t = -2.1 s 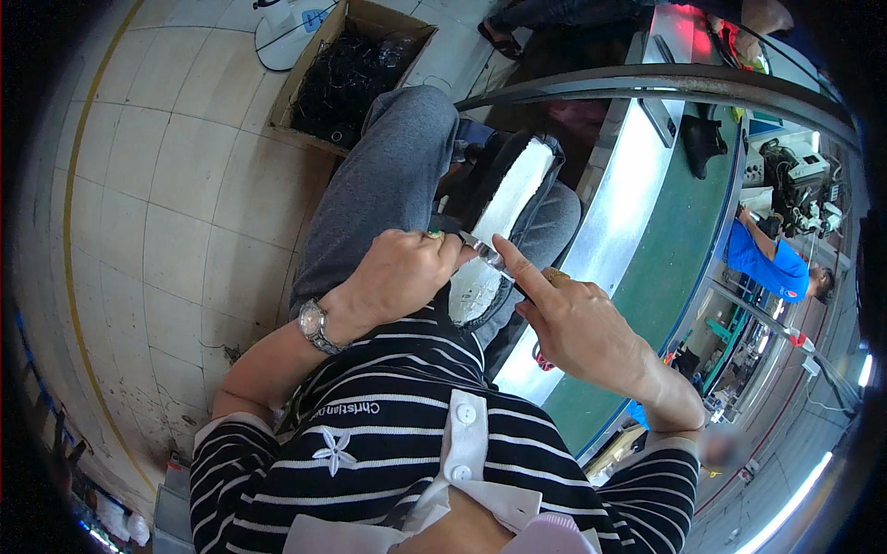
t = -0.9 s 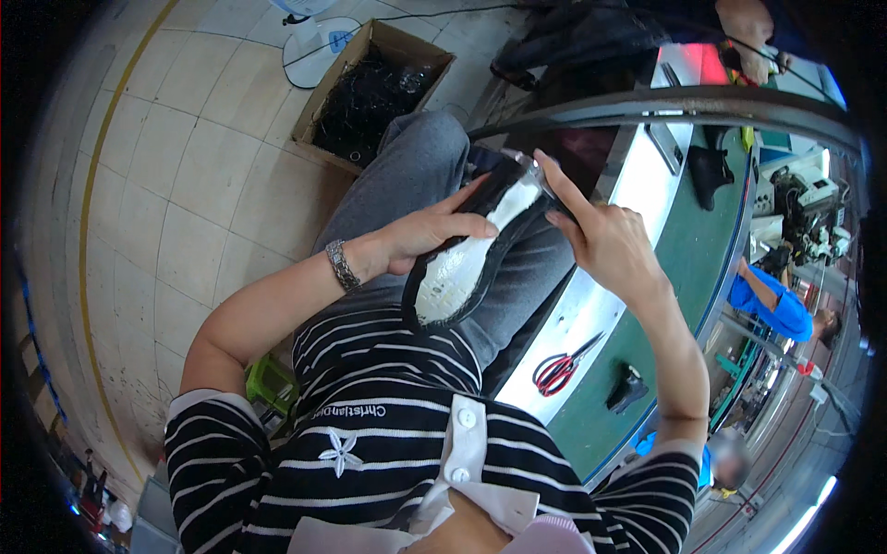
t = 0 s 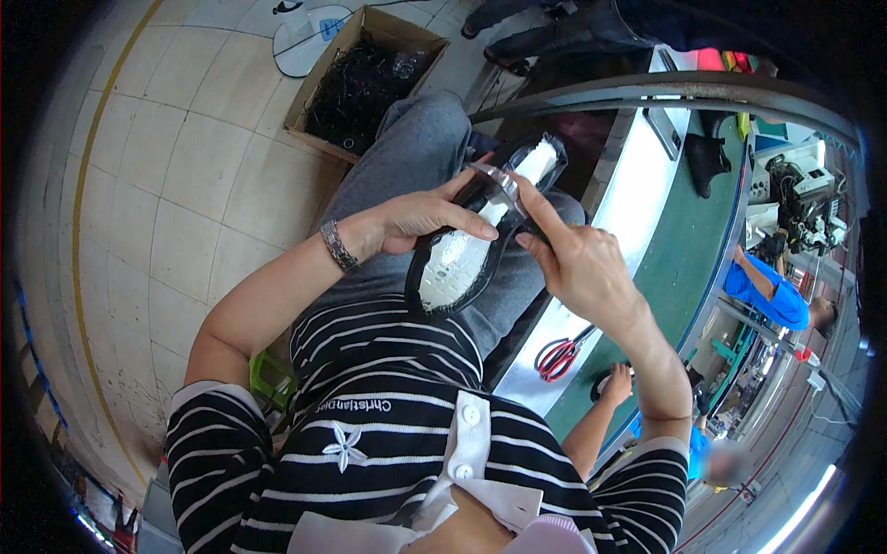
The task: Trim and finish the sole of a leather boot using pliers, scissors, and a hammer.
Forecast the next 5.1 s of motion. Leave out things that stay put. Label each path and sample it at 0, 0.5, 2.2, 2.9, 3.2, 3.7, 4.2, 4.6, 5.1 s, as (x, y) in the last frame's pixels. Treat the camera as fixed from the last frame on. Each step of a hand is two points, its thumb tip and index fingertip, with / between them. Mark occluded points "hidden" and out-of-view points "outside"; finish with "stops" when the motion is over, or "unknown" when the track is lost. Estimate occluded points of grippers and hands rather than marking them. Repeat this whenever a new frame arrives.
black leather ankle boot: (482, 229) (494, 225) (490, 230) (492, 226) (489, 226) (495, 223) (495, 230) (497, 217) (481, 233)
green-handled lasting pliers: (513, 202) (516, 277) (508, 230) (487, 281) (474, 290) (453, 274) (422, 356) (470, 271) (557, 179)
left hand: (494, 236)/(482, 165) (444, 196)/(474, 195) (472, 252)/(477, 191) (438, 222)/(466, 204) (442, 227)/(468, 204) (463, 305)/(461, 206) (464, 326)/(462, 204) (460, 321)/(456, 220) (527, 228)/(499, 177)
right hand: (525, 241)/(520, 174) (539, 306)/(513, 244) (503, 264)/(501, 191) (513, 322)/(485, 259) (535, 301)/(468, 271) (498, 305)/(455, 248) (469, 358)/(409, 357) (502, 301)/(471, 255) (564, 203)/(569, 146)

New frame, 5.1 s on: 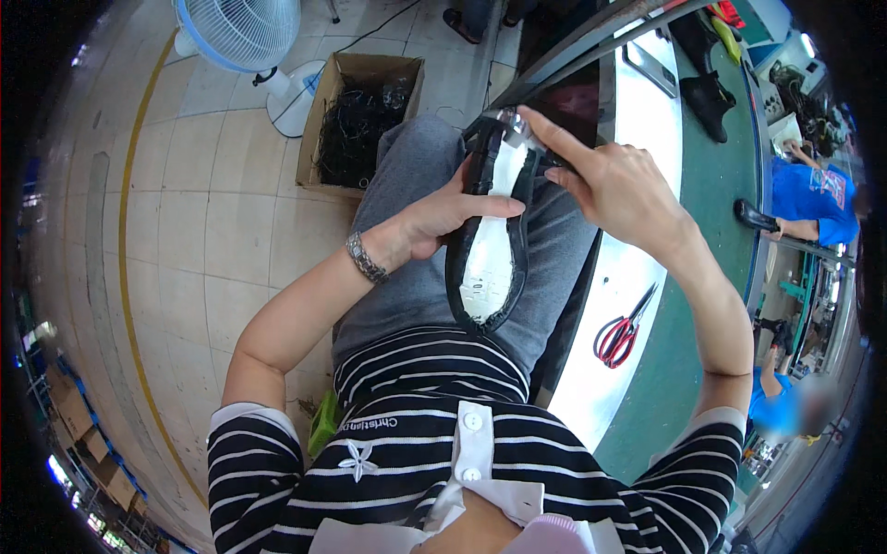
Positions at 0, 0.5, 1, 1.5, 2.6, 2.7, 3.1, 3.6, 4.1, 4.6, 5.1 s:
black leather ankle boot: (492, 226) (488, 231) (479, 252) (465, 287) (497, 237) (546, 230) (699, 275) (710, 282) stops
black leather ankle boot: (707, 102) (707, 102) (707, 102) (707, 102) (707, 102) (707, 102) (707, 102) (710, 112) (716, 138) (676, 278) (500, 206)
green-handled lasting pliers: (534, 143) (581, 315) (554, 341) (537, 355) (628, 299) stops
left hand: (522, 203)/(494, 166) (478, 325)/(483, 184) (527, 240)/(496, 202) (491, 221)/(499, 204) (514, 158)/(539, 171) (473, 139)/(487, 147) (390, 136)/(371, 118) (405, 134)/(389, 118) (413, 134)/(400, 119) (587, 333)/(652, 224) (479, 303)/(481, 211)
right hand: (554, 166)/(535, 107) (562, 331)/(560, 308) (538, 327)/(525, 357) (521, 372)/(545, 380) (556, 335)/(564, 282) (582, 309)/(594, 270) (710, 274)/(718, 290) (707, 105)/(720, 107) (735, 140)/(732, 143) (764, 233)/(746, 250) (618, 261)/(640, 246)

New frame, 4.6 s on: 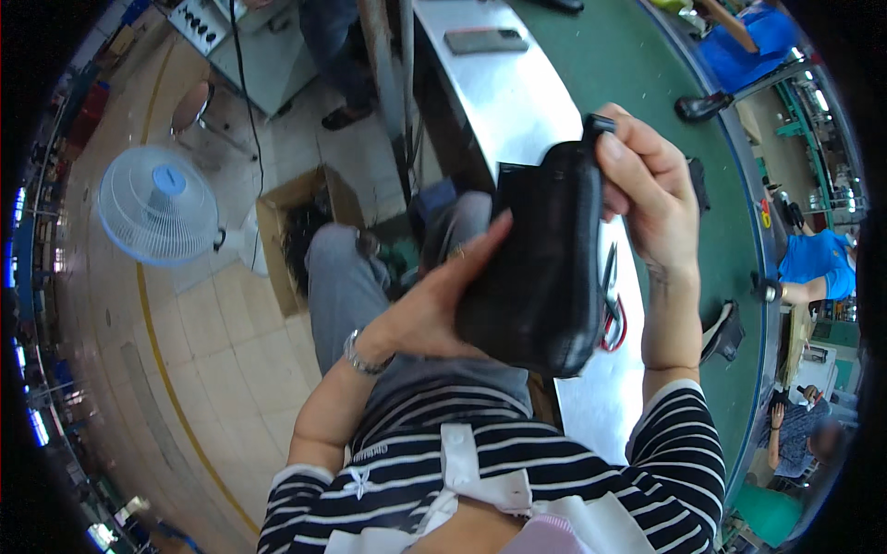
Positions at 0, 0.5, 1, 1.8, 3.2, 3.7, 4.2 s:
black leather ankle boot: (538, 263) (393, 277) (357, 311) (379, 293) (377, 290) (378, 290) (371, 298)
green-handled lasting pliers: (582, 278) (582, 278) (584, 281) (374, 228) (310, 199) (349, 208) (352, 217)
thin black tie cord: hidden hidden (331, 267) (353, 247) stops
left hand: (496, 357)/(499, 219) (408, 367)/(382, 290) (332, 291)/(361, 287) (351, 218)/(349, 196) (352, 238)/(352, 212) (353, 235)/(355, 208) (342, 236)/(336, 214)
right hand: (601, 134)/(602, 171) (551, 248)/(567, 218) (583, 261)/(579, 258) (400, 249)/(402, 203) (396, 227)/(340, 163) (407, 233)/(372, 170) (407, 236)/(370, 180)

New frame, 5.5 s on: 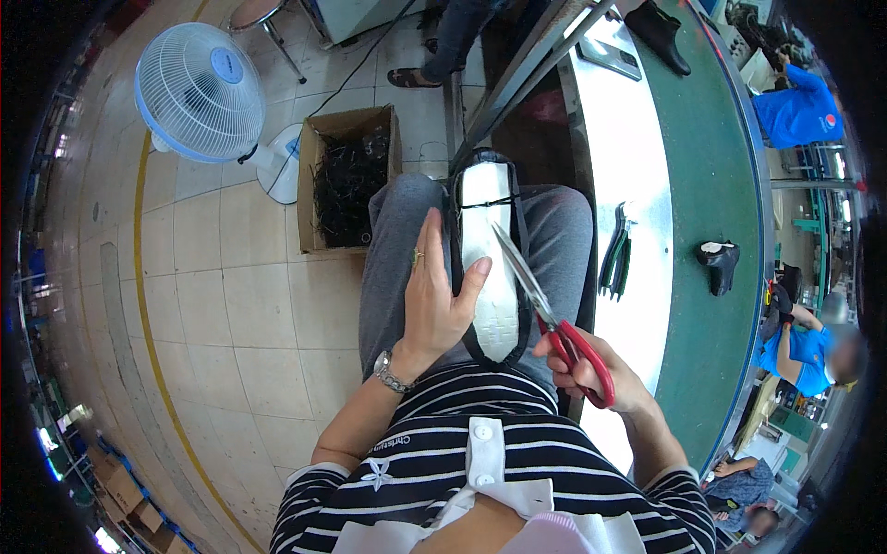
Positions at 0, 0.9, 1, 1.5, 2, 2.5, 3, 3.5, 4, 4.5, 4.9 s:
black leather ankle boot: (491, 260) (501, 261) (501, 261) (501, 261) (553, 208) (543, 162) (557, 190) (546, 186) (550, 183) stops
green-handled lasting pliers: (617, 249) (617, 249) (617, 249) (617, 249) (635, 245) (639, 202) (617, 217) (647, 176) (633, 187) (617, 178) (616, 168)
red-handled scissors: (554, 324) (637, 314) (640, 319) (651, 314) stops
left hand: (482, 266)/(434, 216) (490, 209)/(488, 201) (485, 213)/(484, 203) (318, 172)/(302, 151) (573, 210)/(570, 170) (559, 108)/(533, 110) (541, 229)/(560, 159) (543, 222)/(561, 172) (547, 216)/(562, 165) (548, 219)/(563, 165) (551, 216)/(558, 172)
right hand: (579, 367)/(538, 352) (620, 324)/(633, 322) (626, 330)/(641, 325) (625, 267)/(643, 258) (631, 238)/(622, 232) (617, 226)/(613, 182) (590, 239)/(592, 193) (618, 208)/(622, 152) (610, 205)/(618, 164) (596, 202)/(604, 152) (598, 206)/(607, 148)

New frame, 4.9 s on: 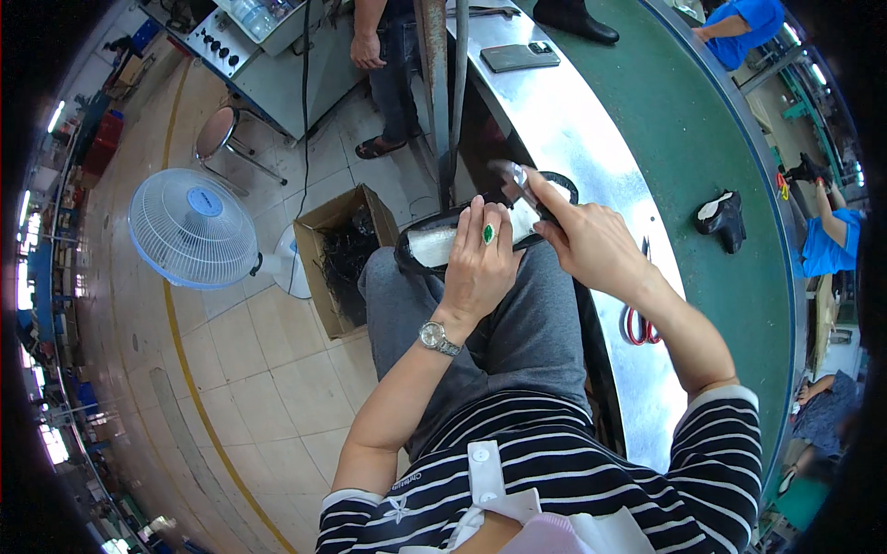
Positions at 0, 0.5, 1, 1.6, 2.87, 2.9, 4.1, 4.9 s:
black leather ankle boot: (485, 226) (482, 223) (473, 223) (465, 225) (419, 314) (421, 313) (433, 309) (432, 320)
green-handled lasting pliers: (531, 198) (519, 209) (495, 194) (481, 196) (476, 279) (455, 282) (448, 339) (415, 261)
left hand: (514, 251)/(501, 211) (518, 250)/(498, 194) (477, 246)/(472, 210) (461, 264)/(437, 207) (428, 330)/(404, 303) (416, 321)/(406, 307) (413, 295)/(431, 273) (429, 300)/(429, 261)
right hand: (547, 229)/(534, 169) (545, 233)/(530, 176) (520, 228)/(511, 163) (505, 239)/(490, 177) (502, 315)/(485, 244) (493, 320)/(477, 248) (485, 355)/(435, 319) (450, 267)/(399, 241)

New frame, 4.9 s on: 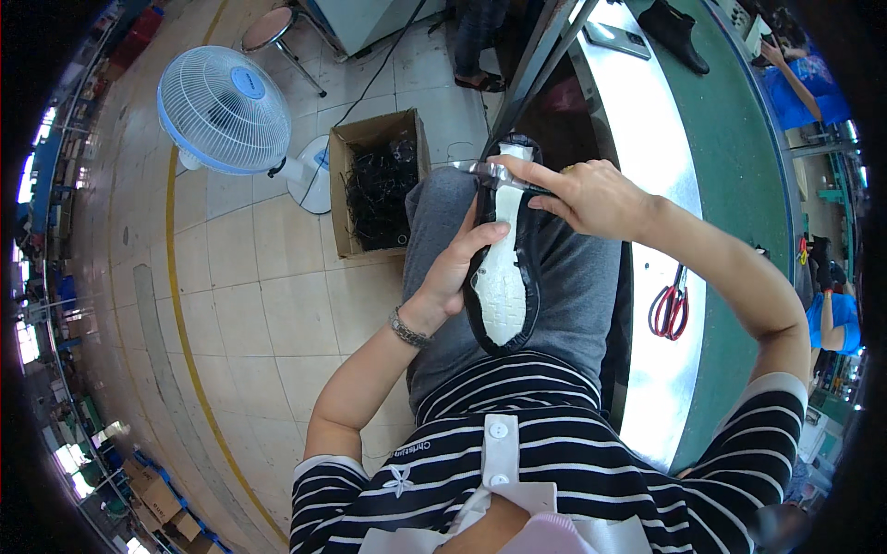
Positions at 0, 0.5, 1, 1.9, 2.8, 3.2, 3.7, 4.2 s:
green-handled lasting pliers: (513, 180) (501, 210) (522, 241) (498, 291) (482, 285) (459, 366) (495, 320) (478, 352)
left hand: (502, 228)/(497, 193) (507, 239)/(494, 197) (509, 277)/(491, 221) (490, 270)/(476, 232) (512, 313)/(487, 235) (509, 325)/(505, 259) (509, 336)/(506, 260) (515, 333)/(504, 260)
right hand: (534, 201)/(493, 157) (530, 235)/(489, 181) (551, 267)/(518, 214) (563, 279)/(482, 260) (551, 288)/(466, 262) (526, 357)/(444, 354) (545, 330)/(484, 298) (532, 343)/(470, 336)

